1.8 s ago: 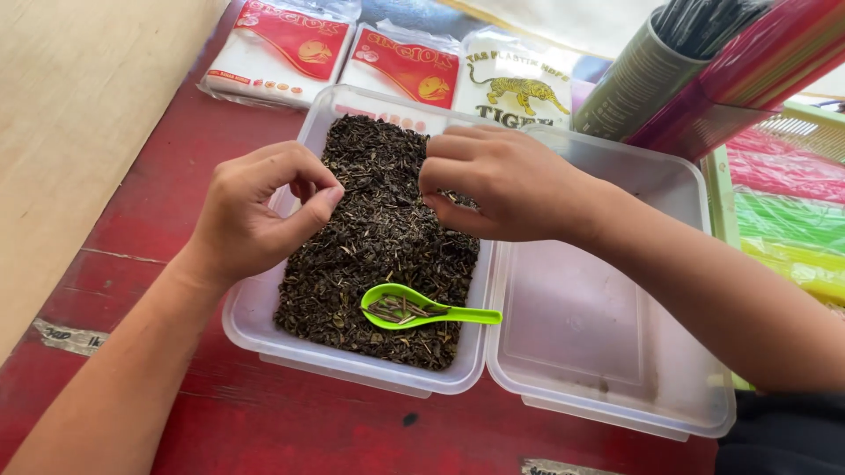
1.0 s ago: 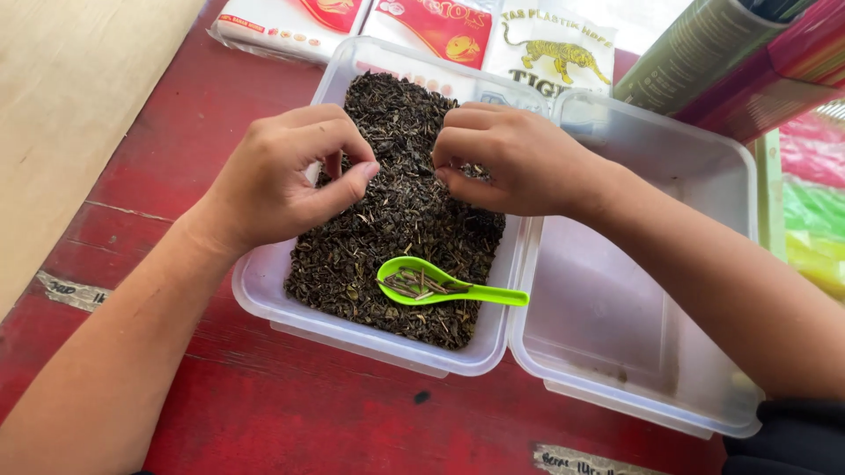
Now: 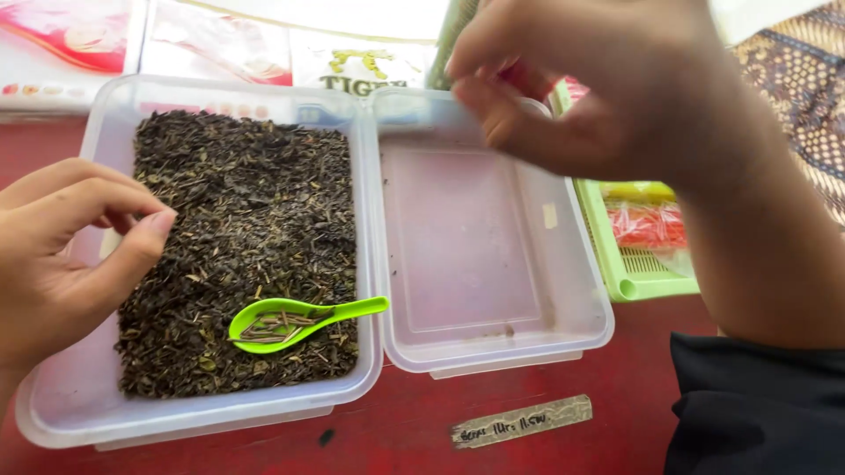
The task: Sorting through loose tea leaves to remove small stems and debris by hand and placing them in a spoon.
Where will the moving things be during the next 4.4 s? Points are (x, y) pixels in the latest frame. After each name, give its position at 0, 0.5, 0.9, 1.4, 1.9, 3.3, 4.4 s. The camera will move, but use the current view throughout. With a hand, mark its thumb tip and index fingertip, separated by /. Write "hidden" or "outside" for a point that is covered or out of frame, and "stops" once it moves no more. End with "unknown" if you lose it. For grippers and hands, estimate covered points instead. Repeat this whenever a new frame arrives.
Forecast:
left hand: (164, 205)/(163, 222) (151, 222)/(152, 235) (150, 222)/(147, 235) (99, 180)/(101, 209) (153, 210)/(157, 234) (166, 229)/(157, 227) (302, 295)/(283, 318)
right hand: (462, 75)/(471, 82) (373, 203)/(381, 207) (368, 207)/(371, 208) (370, 212)/(379, 214) (376, 207)/(391, 215) (379, 206)/(391, 212) (369, 255)/(361, 246)

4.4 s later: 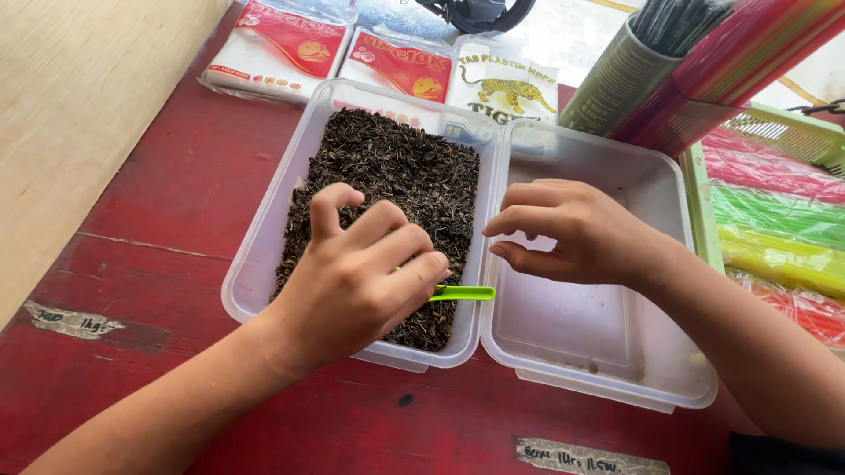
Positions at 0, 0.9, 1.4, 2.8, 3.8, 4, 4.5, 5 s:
left hand: (446, 257)/(426, 271) (450, 291)/(452, 300) (453, 292)/(447, 293) (432, 252)/(420, 268) (329, 148)/(326, 168) (334, 152)/(328, 174) (388, 231)/(373, 227) (437, 312)/(424, 290)
right hand: (495, 247)/(490, 238) (514, 367)/(472, 318) (505, 326)/(479, 310) (492, 312)/(499, 308) (495, 315)/(486, 305) (494, 318)/(491, 306) (498, 307)/(497, 298) (500, 318)/(495, 308)

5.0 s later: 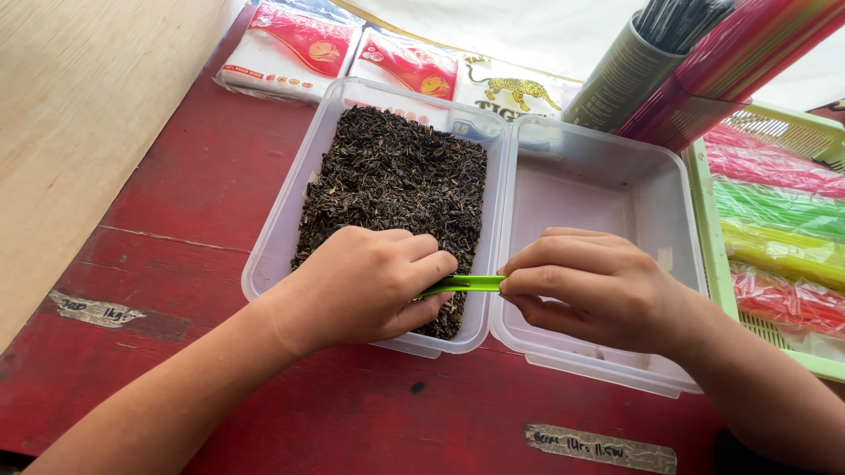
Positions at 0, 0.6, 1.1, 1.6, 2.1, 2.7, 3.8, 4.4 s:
green plastic spoon: (438, 284) (443, 271) (427, 249) (435, 284) (434, 295) (431, 281) (423, 285) (423, 285)
left hand: (449, 298)/(436, 278) (447, 284)/(423, 271) (431, 260)/(411, 251) (439, 296)/(415, 283) (448, 309)/(426, 292) (439, 245)/(431, 247) (387, 185)/(369, 198) (375, 178)/(352, 189)
right hand: (512, 299)/(507, 290) (533, 312)/(564, 232) (524, 304)/(531, 236) (511, 321)/(494, 297) (508, 316)/(498, 310) (502, 305)/(495, 301) (481, 288)/(463, 280) (442, 273)/(445, 271)

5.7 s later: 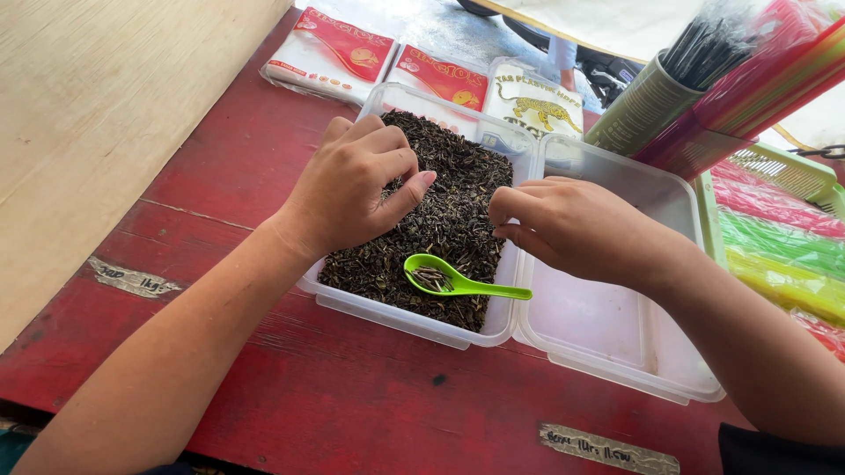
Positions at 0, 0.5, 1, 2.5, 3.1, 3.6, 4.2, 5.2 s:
left hand: (430, 176)/(404, 186) (391, 121)/(368, 153) (398, 126)/(371, 160) (402, 134)/(371, 163) (398, 135)/(374, 163) (388, 126)/(373, 148) (391, 133)/(378, 153) (391, 138)/(371, 161)
right hand: (504, 232)/(509, 228) (529, 250)/(534, 244) (588, 314)/(575, 301) (568, 291)/(569, 276) (420, 160)/(421, 154) (412, 166)/(412, 158) (492, 212)/(498, 210) (540, 299)/(539, 303)

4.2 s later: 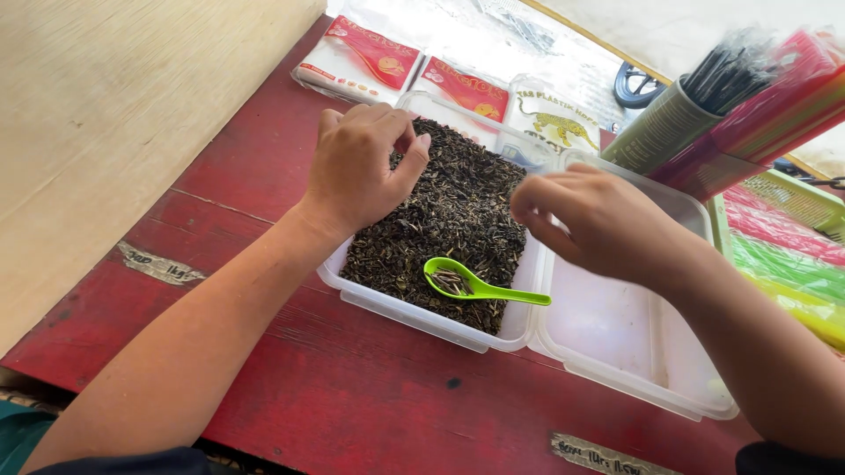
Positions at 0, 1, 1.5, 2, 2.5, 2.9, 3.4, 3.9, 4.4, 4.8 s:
thin dark tea stem: hidden hidden hidden hidden hidden (537, 277) (554, 294) hidden hidden hidden
right hand: (519, 219)/(525, 217) (563, 305)/(563, 308) (506, 219)/(508, 219) (456, 204)/(463, 195) (477, 201)/(488, 199) (545, 279)/(555, 285) (554, 299)/(567, 303) (550, 293)/(561, 300) (500, 261)/(498, 268) (488, 268)/(497, 265)

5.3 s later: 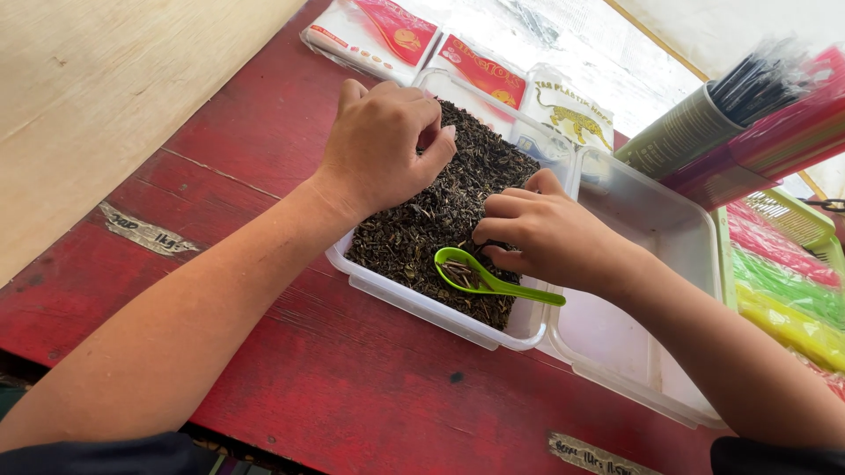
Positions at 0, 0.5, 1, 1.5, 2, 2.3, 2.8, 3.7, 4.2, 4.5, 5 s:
left hand: (448, 129)/(422, 146) (449, 128)/(423, 145) (450, 129)/(421, 147) (450, 127)/(421, 148) (473, 158)/(444, 166) (543, 292)/(548, 254) (553, 293)/(521, 289) (489, 193)/(449, 199) (470, 172)/(441, 176) (464, 165)/(437, 174) (464, 163)/(437, 177)
right hand: (486, 250)/(484, 246) (497, 248)/(508, 251) (569, 295)/(577, 299) (574, 305)/(584, 308) (567, 290)/(584, 295) (565, 275)/(578, 280) (575, 293)/(577, 299) (576, 296)/(594, 310) (548, 254)/(576, 250) (539, 173)/(537, 172) (504, 149)/(504, 141)

